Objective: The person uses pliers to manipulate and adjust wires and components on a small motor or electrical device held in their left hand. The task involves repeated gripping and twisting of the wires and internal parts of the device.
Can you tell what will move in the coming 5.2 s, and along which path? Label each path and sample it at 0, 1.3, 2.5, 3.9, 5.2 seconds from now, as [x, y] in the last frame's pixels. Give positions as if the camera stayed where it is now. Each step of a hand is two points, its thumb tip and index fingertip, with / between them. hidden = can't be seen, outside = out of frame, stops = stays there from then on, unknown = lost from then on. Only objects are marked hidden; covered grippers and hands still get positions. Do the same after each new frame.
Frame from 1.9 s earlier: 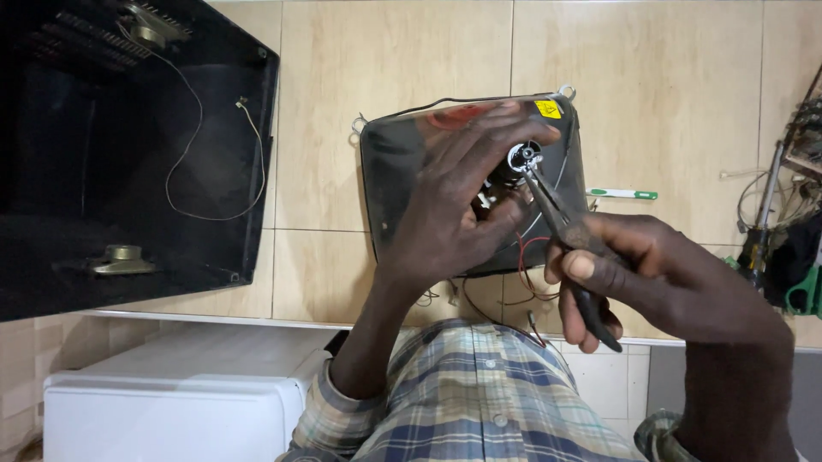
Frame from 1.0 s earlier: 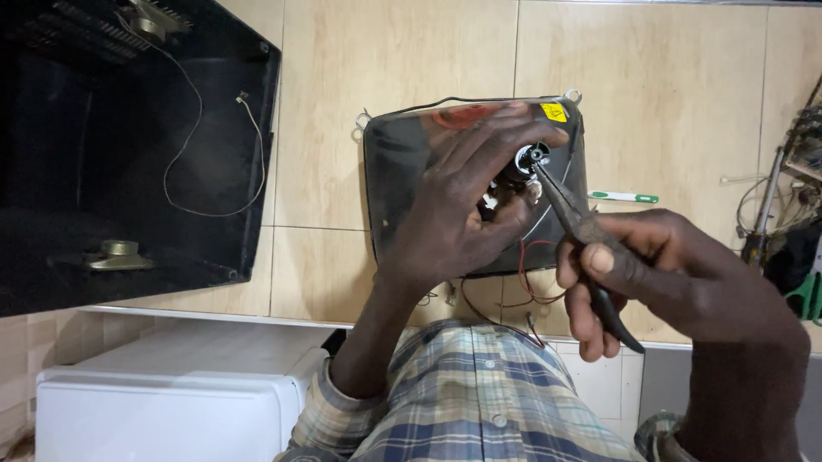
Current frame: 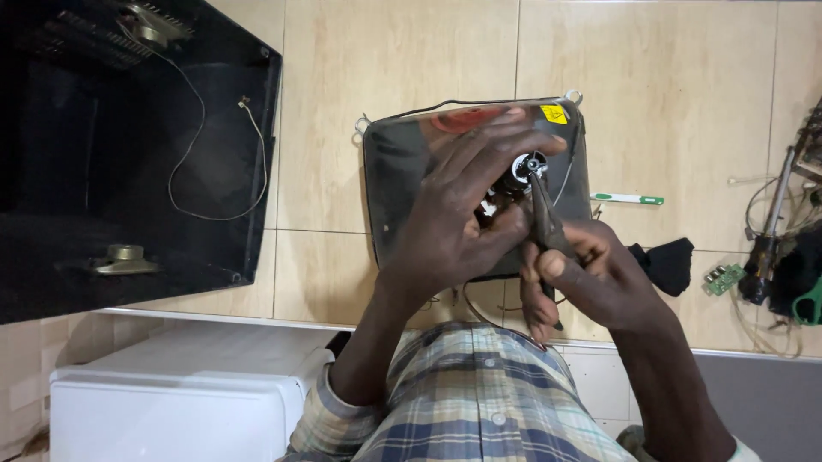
CRT picture tube: [475, 190] [472, 197] [444, 208] [441, 204] [454, 192]
needle-nose pliers: [547, 235] [552, 282] [507, 270] [505, 259] [512, 249]
left hand: [523, 210]/[556, 150] [538, 209]/[543, 150] [504, 207]/[490, 150] [512, 193]/[461, 154] [520, 184]/[469, 152]
right hand: [541, 265]/[535, 290] [549, 319]/[519, 321] [501, 303]/[473, 305] [498, 285]/[463, 281] [507, 276]/[473, 278]

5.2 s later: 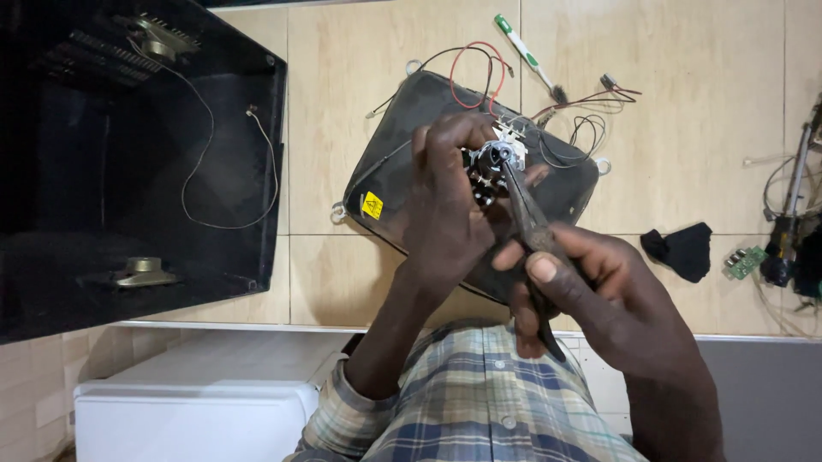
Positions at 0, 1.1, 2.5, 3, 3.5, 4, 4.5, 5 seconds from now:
needle-nose pliers: [534, 236] [528, 235] [521, 242] [516, 235] [511, 235] [507, 238] [514, 234] [514, 237]
left hand: [537, 171]/[485, 141] [534, 178]/[487, 145] [544, 166]/[478, 143] [539, 159]/[469, 143] [539, 159]/[467, 149] [538, 158]/[468, 148] [540, 163]/[471, 149] [532, 163]/[472, 157]
right hand: [532, 263]/[496, 268] [518, 262]/[499, 273] [522, 270]/[492, 279] [515, 265]/[488, 273] [502, 261]/[491, 271] [500, 265]/[477, 258] [505, 260]/[489, 268] [502, 263]/[487, 268]

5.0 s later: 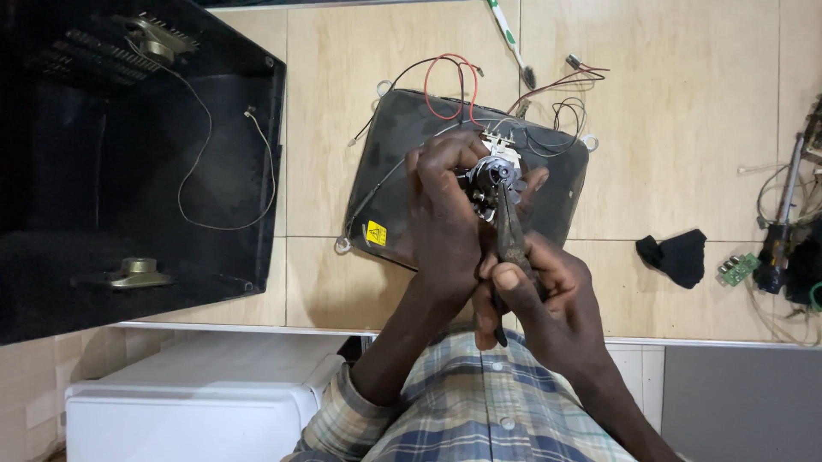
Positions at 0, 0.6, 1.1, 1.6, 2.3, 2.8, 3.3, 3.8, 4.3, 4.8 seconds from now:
needle-nose pliers: [510, 245] [531, 269] [557, 256] [561, 228] [556, 230] [552, 230] [543, 224] [536, 221] [537, 226] [560, 227]
left hand: [529, 171]/[468, 164] [528, 172]/[461, 147] [524, 191]/[469, 152] [516, 199]/[485, 138] [508, 204]/[499, 142] [486, 212]/[498, 143] [495, 209]/[500, 145] [509, 199]/[502, 144] [507, 193]/[498, 143] [517, 192]/[501, 142]
right hand: [498, 271]/[483, 275] [528, 291]/[508, 296] [559, 284]/[521, 285] [570, 258]/[529, 260] [563, 257]/[526, 261] [559, 260]/[531, 272] [539, 252]/[532, 268] [537, 251]/[525, 260] [542, 252]/[514, 256] [571, 254]/[527, 258]

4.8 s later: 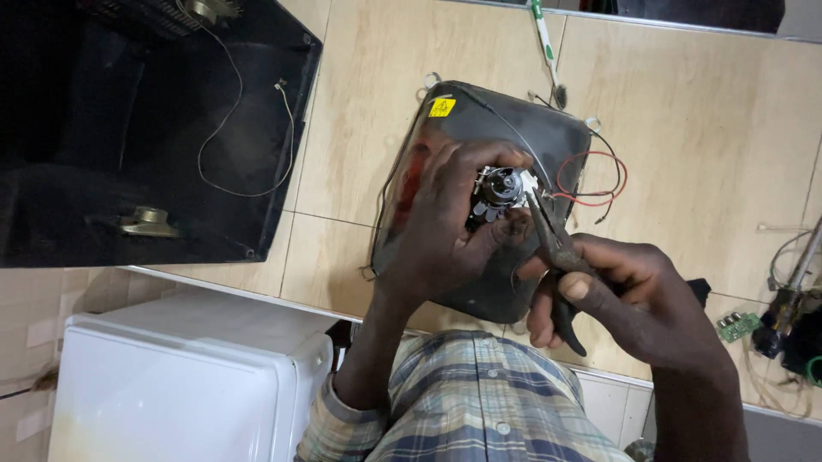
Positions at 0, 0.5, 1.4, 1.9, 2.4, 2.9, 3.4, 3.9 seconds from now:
CRT picture tube: [482, 200] [489, 199] [481, 212] [483, 217] [491, 207] stops
needle-nose pliers: [560, 255] [554, 257] [575, 256] [578, 260] [576, 253] [584, 247] [573, 245] [570, 242]
left hand: [523, 213]/[518, 161] [527, 221]/[527, 166] [522, 223]/[533, 164] [552, 230]/[536, 170] [543, 214]/[540, 171] [537, 217]/[541, 175] [541, 216]/[541, 178] [533, 212]/[538, 176]
right hand: [565, 284]/[522, 279] [559, 286]/[517, 288] [581, 285]/[536, 279] [587, 296]/[535, 285] [581, 282]/[532, 279] [592, 270]/[541, 280] [564, 274]/[563, 301] [574, 275]/[564, 291]

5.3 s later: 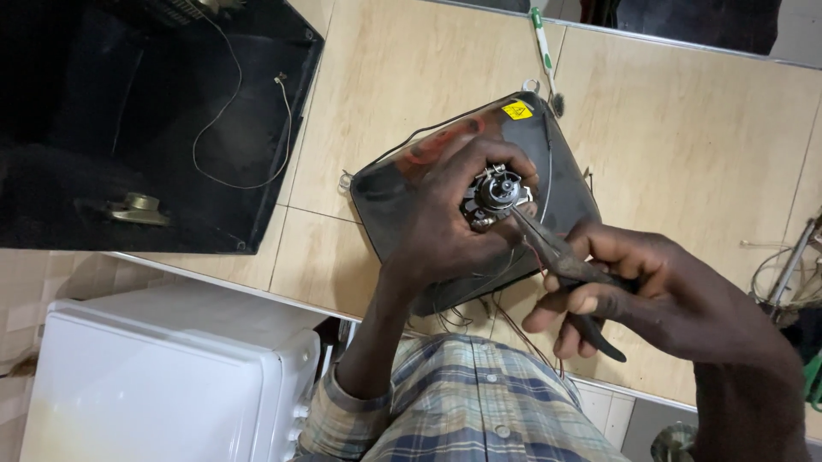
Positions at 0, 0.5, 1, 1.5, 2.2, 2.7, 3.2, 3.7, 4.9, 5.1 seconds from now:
CRT picture tube: [477, 201] [476, 202] [477, 203] [475, 203] [472, 201] [475, 201] [476, 199] [471, 202] [460, 226] [457, 224]
needle-nose pliers: [563, 261] [568, 260] [570, 255] [573, 252] [572, 248] [566, 249] [557, 248] [548, 247] [526, 291] [524, 288]
left hand: [528, 211]/[528, 179] [524, 220]/[527, 180] [518, 216]/[527, 179] [523, 217]/[527, 181] [523, 220]/[528, 183] [529, 220]/[534, 183] [532, 219]/[537, 187] [528, 220]/[537, 184] [519, 216]/[505, 171] [517, 215]/[503, 172]
right hand: [576, 297]/[543, 290] [584, 291]/[526, 246] [591, 287]/[536, 243] [591, 280]/[535, 261] [586, 275]/[544, 274] [573, 270]/[538, 270] [567, 272]/[534, 277] [559, 274]/[524, 274] [537, 317]/[488, 264] [532, 314]/[482, 264]

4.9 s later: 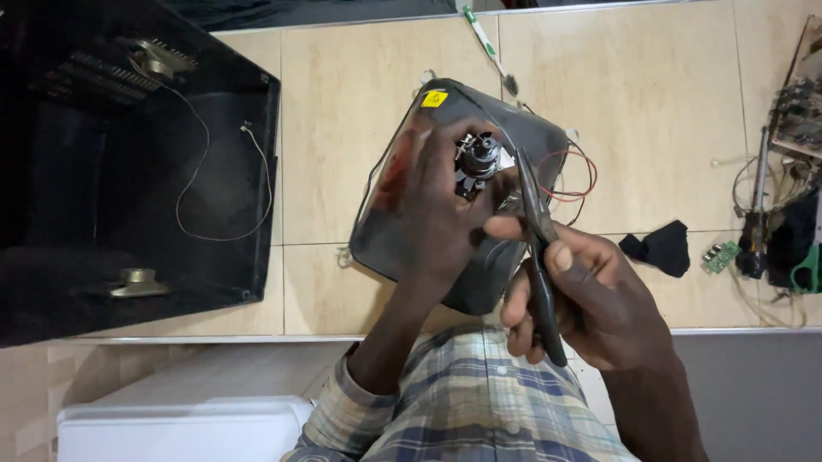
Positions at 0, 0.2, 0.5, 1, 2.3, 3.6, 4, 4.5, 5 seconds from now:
needle-nose pliers: [539, 234] [536, 230] [542, 228] [541, 222] [535, 214] [536, 219] [539, 214] [544, 218] [557, 244]
left hand: [512, 168]/[487, 133] [510, 167]/[485, 134] [507, 165]/[484, 134] [511, 161]/[487, 133] [534, 171]/[491, 129] [519, 162]/[490, 132] [527, 164]/[492, 131] [522, 165]/[489, 134] [536, 162]/[490, 133]
right hand: [557, 250]/[495, 224] [552, 248]/[490, 225] [561, 245]/[493, 229] [561, 237]/[493, 226] [548, 241]/[496, 203] [543, 242]/[495, 202] [541, 233]/[491, 203] [553, 240]/[497, 212] [564, 265]/[523, 265]

